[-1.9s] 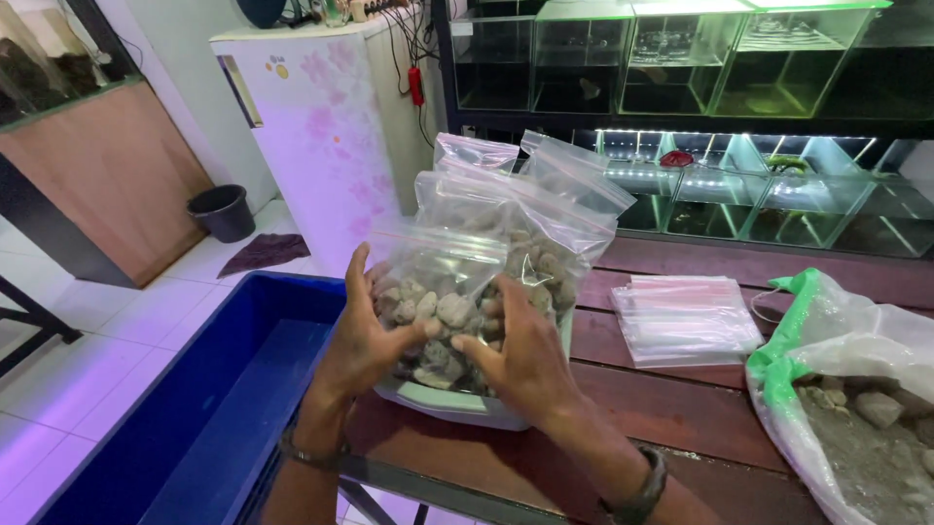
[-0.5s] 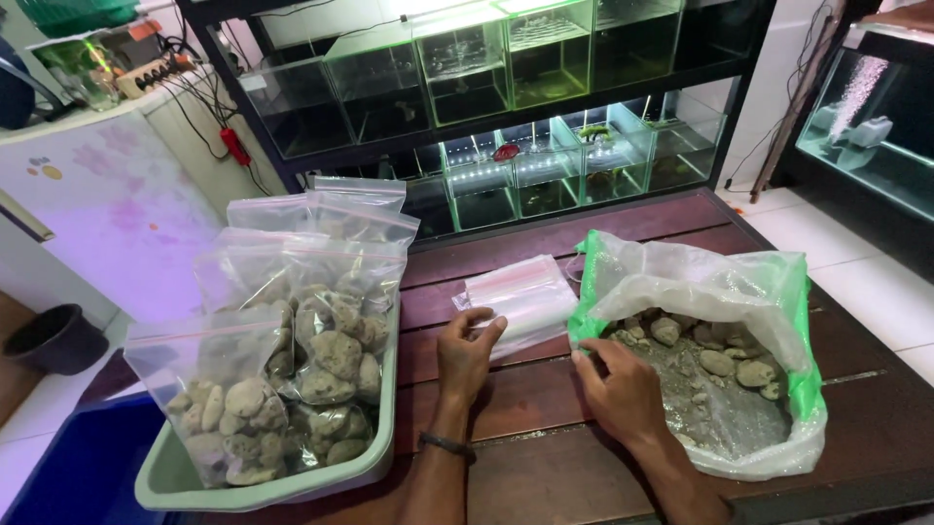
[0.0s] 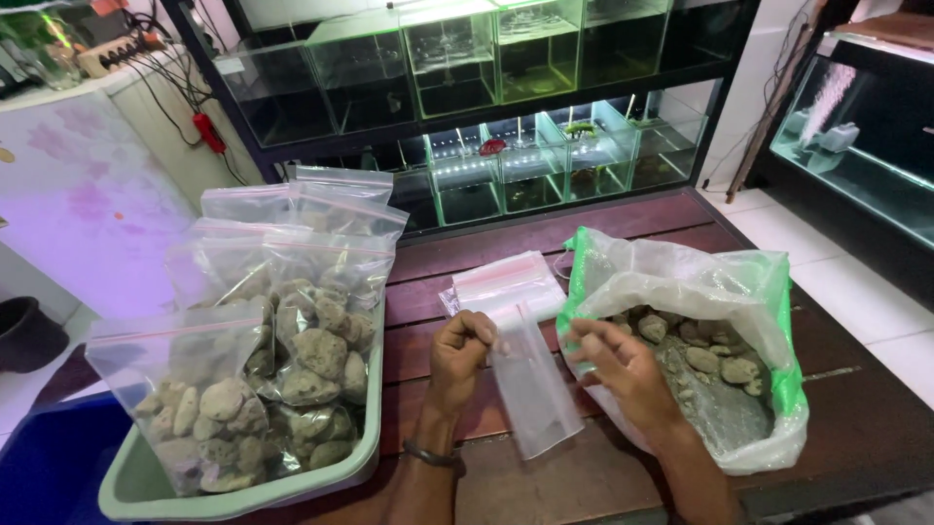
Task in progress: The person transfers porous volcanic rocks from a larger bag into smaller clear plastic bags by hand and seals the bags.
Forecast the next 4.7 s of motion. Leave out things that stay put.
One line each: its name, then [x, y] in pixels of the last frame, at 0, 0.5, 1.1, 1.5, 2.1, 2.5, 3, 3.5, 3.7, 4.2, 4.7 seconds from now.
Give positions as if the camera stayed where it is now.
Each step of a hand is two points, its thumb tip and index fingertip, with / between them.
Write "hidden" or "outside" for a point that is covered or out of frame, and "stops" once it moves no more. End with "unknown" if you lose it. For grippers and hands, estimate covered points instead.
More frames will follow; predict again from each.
clear zip bag: [531, 379] [564, 392] [565, 374] [554, 370] [586, 364] [548, 359] [488, 387] [541, 349] [545, 334] [564, 317] [551, 325]
left hand: [490, 342]/[488, 343] [523, 351]/[545, 337] [597, 374]/[593, 397] [617, 388]/[595, 405] [594, 399]/[588, 405] [589, 392]/[573, 398] [567, 455]/[583, 402] [548, 323]/[531, 329] [567, 271]/[547, 305] [591, 265]/[587, 282] [585, 286]/[572, 296]
right hand: [586, 343]/[571, 326] [594, 391]/[593, 396] [601, 401]/[606, 405] [610, 391]/[604, 389] [673, 355]/[670, 347] [588, 408]/[580, 385] [559, 440]/[549, 402] [796, 266]/[791, 304] [735, 285]/[740, 295] [761, 251]/[749, 254] [736, 265]/[733, 273]

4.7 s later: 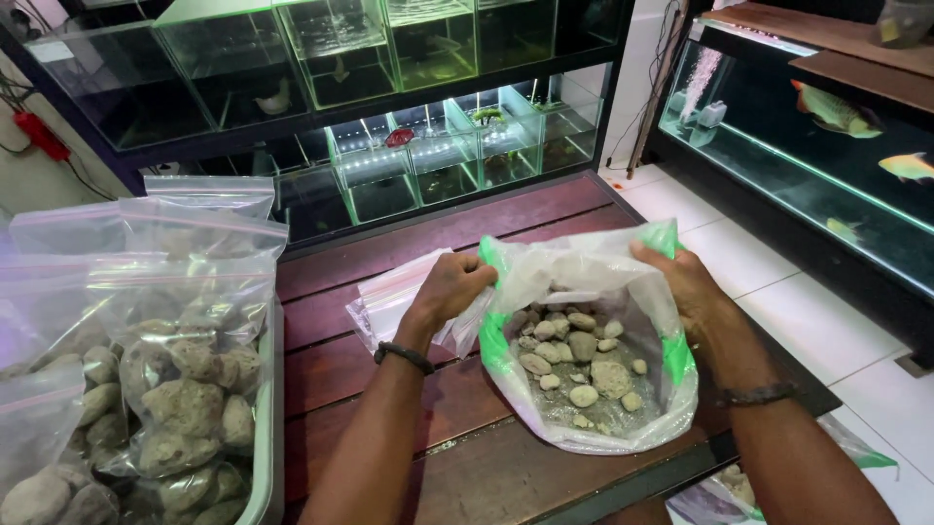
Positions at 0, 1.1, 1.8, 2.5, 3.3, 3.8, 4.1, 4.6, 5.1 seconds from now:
clear zip bag: [464, 324] [465, 332] [486, 319] [477, 317] [459, 403] [466, 429] [464, 410] [450, 404] [452, 402]
large white and green sack: [587, 335] [585, 309] [589, 286] [578, 279] [573, 297] stops
left hand: [496, 279]/[485, 291] [482, 278]/[475, 294] [497, 254]/[497, 269] [492, 248]/[475, 275] [508, 358]/[497, 374] [491, 365]/[493, 387] [484, 375]/[478, 374] [481, 373]/[483, 361] [469, 369]/[482, 348]
right hand: [631, 245]/[630, 252] [597, 179]/[596, 172] [606, 143]/[606, 150] [592, 145]/[599, 139] [628, 390]/[630, 390] [574, 329]/[572, 334] [575, 363]/[555, 319] [576, 362]/[565, 315] [574, 369]/[577, 338]

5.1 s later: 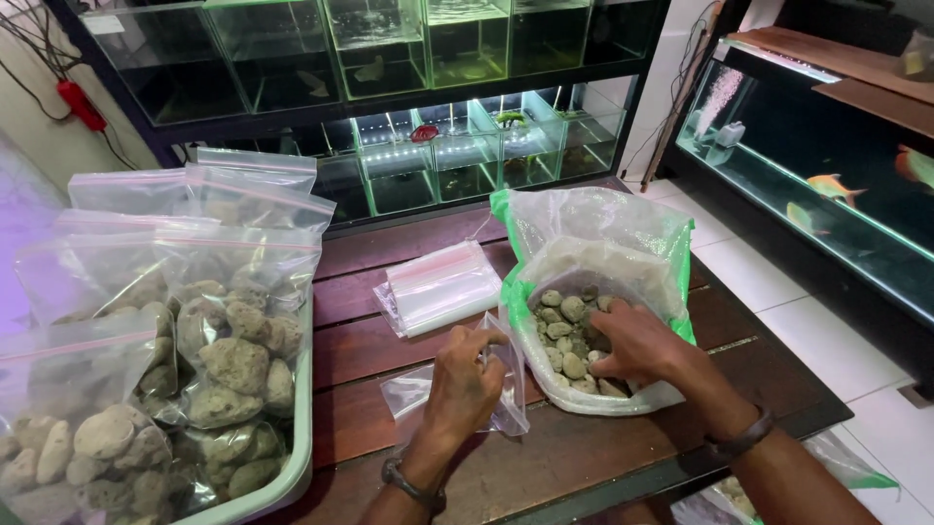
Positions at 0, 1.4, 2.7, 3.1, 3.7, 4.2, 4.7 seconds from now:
clear zip bag: [474, 391] [501, 399] [555, 366] [549, 370] [540, 363] stops
handful of small volcanic rocks: [601, 350] [592, 326] [567, 385] [516, 429] [514, 416] stops
left hand: [493, 360]/[506, 341] [521, 362]/[517, 342] [529, 350]/[524, 326] [543, 336]/[536, 349] [536, 346]/[532, 335] [535, 351]/[534, 340] [526, 332]/[527, 339]
right hand: [593, 369]/[596, 340] [581, 329]/[581, 314] [601, 332]/[588, 301] [613, 306]/[598, 301] [623, 380]/[601, 339] [613, 367]/[586, 333] [628, 322]/[615, 267]

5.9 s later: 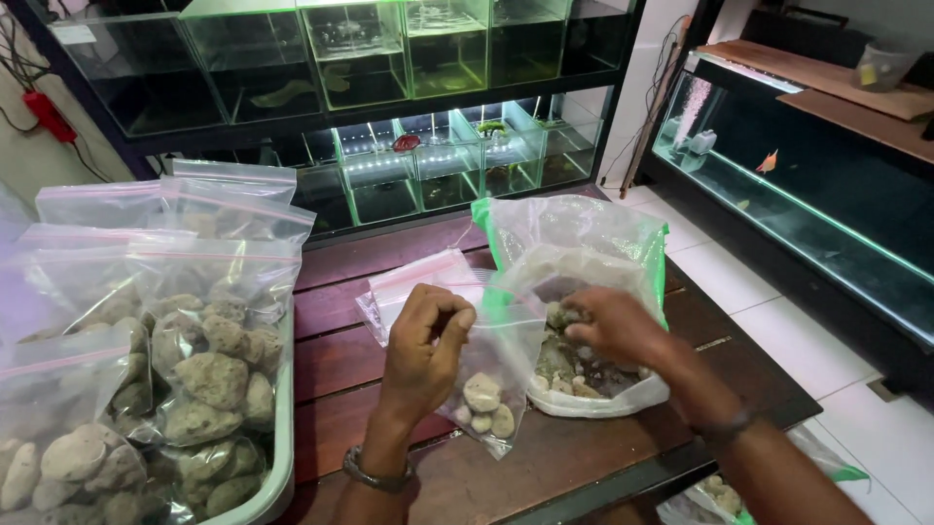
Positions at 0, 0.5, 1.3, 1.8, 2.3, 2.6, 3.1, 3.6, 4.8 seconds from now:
handful of porous volcanic rocks: hidden hidden [563, 257] [487, 358] [489, 359] [489, 358] [488, 359] [486, 360] hidden
right hand: [567, 336]/[562, 312] [531, 348]/[522, 322] [551, 276]/[545, 251] [547, 292]/[540, 290] [542, 317]/[544, 318] [513, 354]/[492, 318] [510, 388]/[491, 343] [507, 382]/[492, 348] [473, 281]/[469, 293]

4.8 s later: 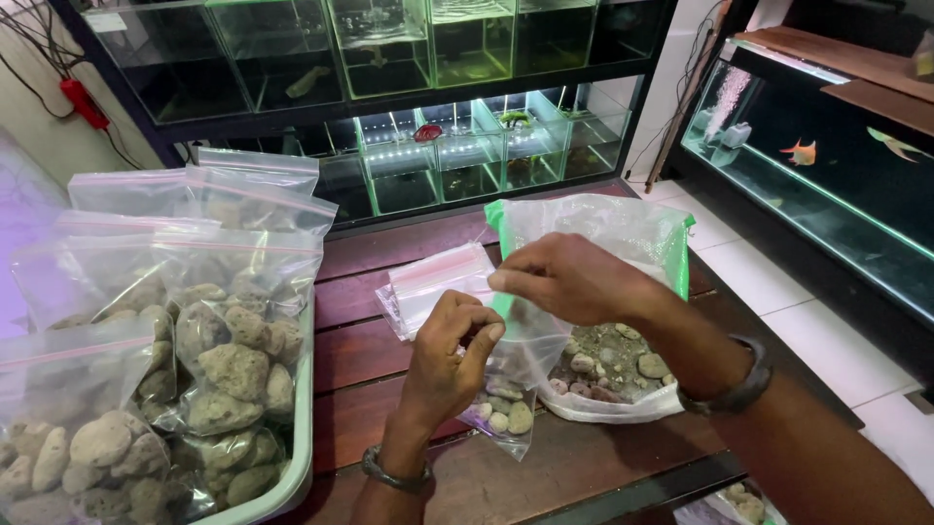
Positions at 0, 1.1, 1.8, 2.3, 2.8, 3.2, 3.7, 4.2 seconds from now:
handful of rounded volcanic rocks: hidden [590, 366] [587, 366] [575, 270] hidden hidden hidden hidden
right hand: [495, 282]/[490, 293] [604, 387]/[590, 367] [599, 382]/[580, 368] [574, 290]/[547, 251] [613, 330]/[592, 304] [629, 363]/[613, 324] [636, 382]/[605, 333] [640, 372]/[616, 338]

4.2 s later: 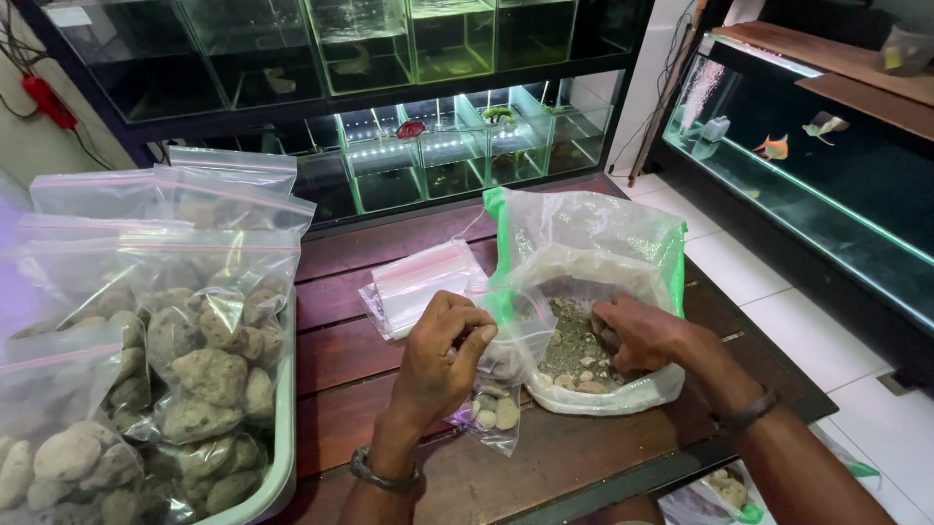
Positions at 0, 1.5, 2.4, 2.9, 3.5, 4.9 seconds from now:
right hand: [624, 363]/[601, 330] [603, 384]/[585, 372] [572, 396]/[540, 380] [578, 393]/[567, 388] [585, 397]/[563, 394] [647, 371]/[656, 379]

